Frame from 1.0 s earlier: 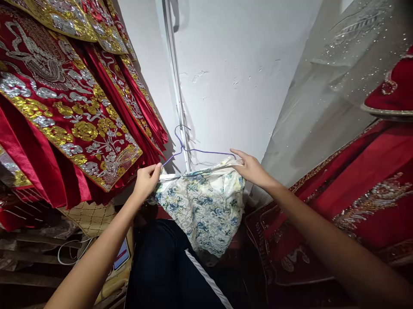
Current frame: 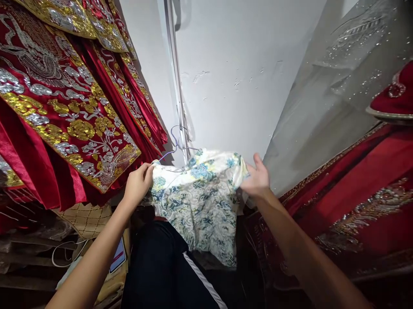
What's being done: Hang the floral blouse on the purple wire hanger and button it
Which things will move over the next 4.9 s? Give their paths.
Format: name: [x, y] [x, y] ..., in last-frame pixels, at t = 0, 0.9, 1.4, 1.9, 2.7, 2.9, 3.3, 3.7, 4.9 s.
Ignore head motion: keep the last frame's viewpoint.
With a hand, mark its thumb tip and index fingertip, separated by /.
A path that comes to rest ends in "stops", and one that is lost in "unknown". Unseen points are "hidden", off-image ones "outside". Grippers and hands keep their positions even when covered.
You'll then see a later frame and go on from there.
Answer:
white floral blouse: [200, 201] [186, 213] [185, 206] [174, 211] [177, 213] [177, 216] [177, 214] [181, 209] [192, 206]
purple wire hanger: [186, 156] [187, 177] [180, 167] stops
right hand: [251, 153]/[227, 155] [226, 190]/[225, 164] [208, 198]/[208, 173] [187, 225]/[187, 233] [190, 232]/[189, 236] [190, 231]/[188, 236] [189, 233]/[190, 239] [197, 243]/[200, 252] [185, 182]/[185, 189]

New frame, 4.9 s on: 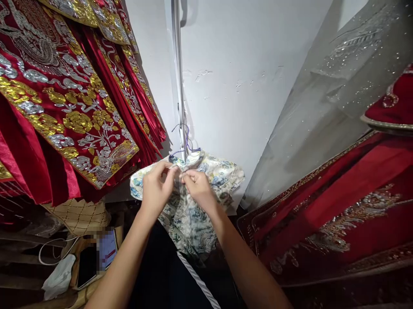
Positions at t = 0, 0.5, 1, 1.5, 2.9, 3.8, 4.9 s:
white floral blouse: [190, 204] [200, 202] [206, 243] [199, 235] [198, 206] [194, 203] [174, 255]
purple wire hanger: [185, 154] [185, 154] [185, 154] [185, 154] [200, 156] [185, 158] [161, 224]
left hand: [173, 167]/[174, 168] [179, 208]/[177, 214] [216, 234]/[223, 238] [179, 234]/[171, 248] [166, 172]/[173, 167] [147, 200]/[148, 201] [155, 234]/[153, 245]
right hand: [184, 180]/[184, 187] [192, 236]/[195, 247] [205, 204]/[190, 217] [203, 211]/[199, 208] [238, 171]/[243, 149] [236, 158]/[221, 170] [213, 198]/[208, 181]

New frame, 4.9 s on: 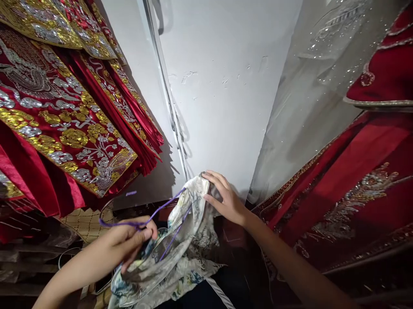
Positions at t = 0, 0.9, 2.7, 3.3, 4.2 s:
white floral blouse: [173, 253] [179, 235] [189, 195] [187, 200] [179, 204]
purple wire hanger: [158, 225] [165, 207] [168, 160] stops
left hand: [153, 234]/[152, 245] [162, 199]/[166, 212] [180, 203]/[170, 207] [186, 179]/[182, 169] [162, 169]/[164, 172]
right hand: [209, 195]/[204, 179] [206, 195]/[204, 180] [196, 229]/[198, 233] [196, 191]/[191, 196] [182, 180]/[182, 188]

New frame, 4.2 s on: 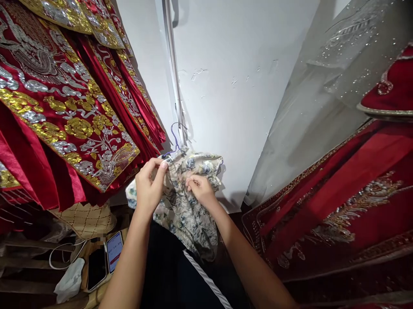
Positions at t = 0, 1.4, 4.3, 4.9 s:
white floral blouse: [184, 202] [210, 234] [200, 199] [168, 250]
purple wire hanger: [177, 149] [177, 149] [182, 153] [155, 210]
left hand: [169, 165]/[171, 169] [213, 217]/[215, 219] [154, 167]/[157, 166] [178, 176]/[182, 173]
right hand: [186, 178]/[186, 186] [212, 200]/[200, 208] unknown

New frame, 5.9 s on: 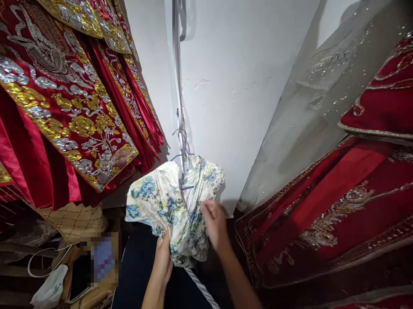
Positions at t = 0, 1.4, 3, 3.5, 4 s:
white floral blouse: [181, 206] [182, 199] [188, 209] [203, 240] [192, 217]
left hand: [169, 225]/[167, 220] [192, 210]/[192, 207] [152, 196]/[153, 195] [205, 214]/[209, 204] [170, 225]/[162, 234]
right hand: [204, 205]/[203, 205] [191, 168]/[188, 175] [187, 222]/[189, 232] unknown

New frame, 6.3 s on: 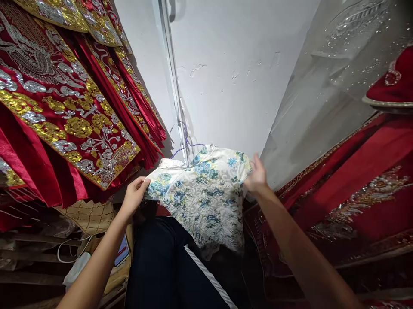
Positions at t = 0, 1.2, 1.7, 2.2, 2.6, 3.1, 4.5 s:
white floral blouse: [203, 197] [181, 205] [195, 195] [186, 190] [196, 194] [193, 199] [188, 229]
purple wire hanger: [188, 153] [158, 168] [177, 155] stops
left hand: [151, 178]/[152, 181] [143, 171]/[141, 164] [195, 214]/[193, 220] [197, 208]/[194, 196] [184, 161]/[175, 149] [186, 176]/[178, 158] [198, 234]/[201, 237]
right hand: [240, 151]/[234, 151] [214, 145]/[211, 149] [242, 169]/[239, 168] [195, 222]/[194, 224] [198, 224]/[202, 229] [186, 168]/[185, 175] unknown

